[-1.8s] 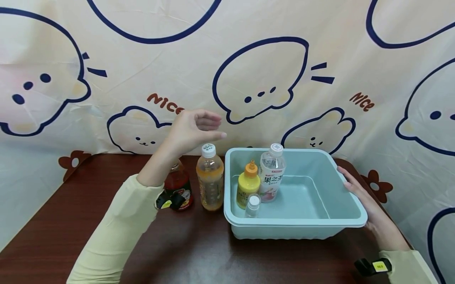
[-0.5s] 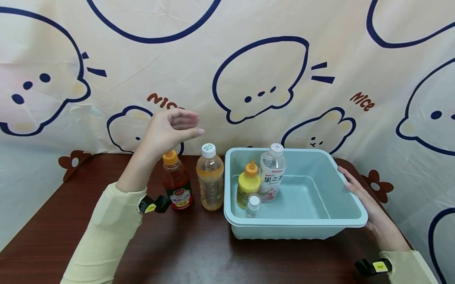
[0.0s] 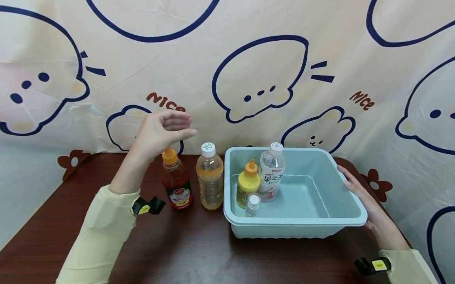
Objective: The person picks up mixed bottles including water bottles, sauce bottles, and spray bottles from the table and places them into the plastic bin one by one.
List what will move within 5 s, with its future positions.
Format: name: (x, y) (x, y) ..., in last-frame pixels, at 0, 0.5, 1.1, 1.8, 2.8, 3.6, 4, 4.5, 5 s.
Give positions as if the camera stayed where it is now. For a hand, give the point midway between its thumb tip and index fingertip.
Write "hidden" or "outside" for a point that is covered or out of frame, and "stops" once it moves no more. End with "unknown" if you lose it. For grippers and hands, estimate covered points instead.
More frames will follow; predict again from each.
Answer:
left hand: (188, 123) (182, 126) (172, 134) (168, 142) (169, 150) (172, 154) stops

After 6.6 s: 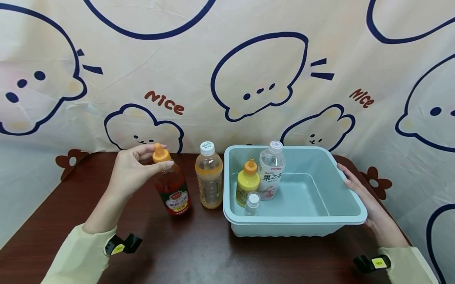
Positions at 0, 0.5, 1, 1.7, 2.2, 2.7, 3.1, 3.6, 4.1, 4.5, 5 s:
red ketchup bottle with orange nozzle cap: (171, 184) (172, 185) (174, 186) (177, 183) (181, 180) (183, 178) (187, 175) (193, 172) (203, 169) (214, 167) (233, 168)
left hand: (165, 154) (166, 155) (168, 155) (168, 149) (171, 144) (171, 140) (176, 135) (183, 129) (196, 122) (212, 120) (235, 120)

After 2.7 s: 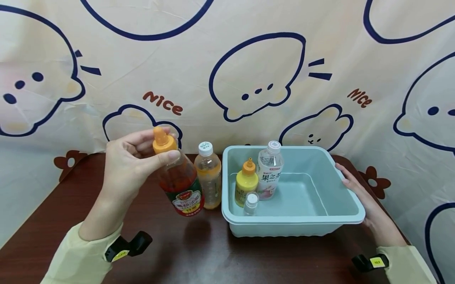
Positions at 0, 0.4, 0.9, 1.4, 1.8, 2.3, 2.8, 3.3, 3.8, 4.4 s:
red ketchup bottle with orange nozzle cap: (181, 178) (185, 175) (190, 172) (201, 169) (212, 167) (231, 167) (245, 168) (257, 168) (267, 167) (279, 170)
left hand: (169, 141) (174, 135) (180, 129) (193, 122) (209, 120) (232, 120) (251, 123) (265, 122) (278, 123) (294, 126)

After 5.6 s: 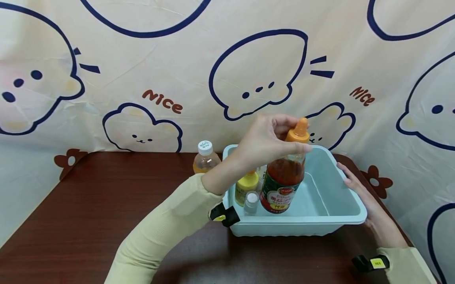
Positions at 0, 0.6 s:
left hand: (303, 136) (305, 149)

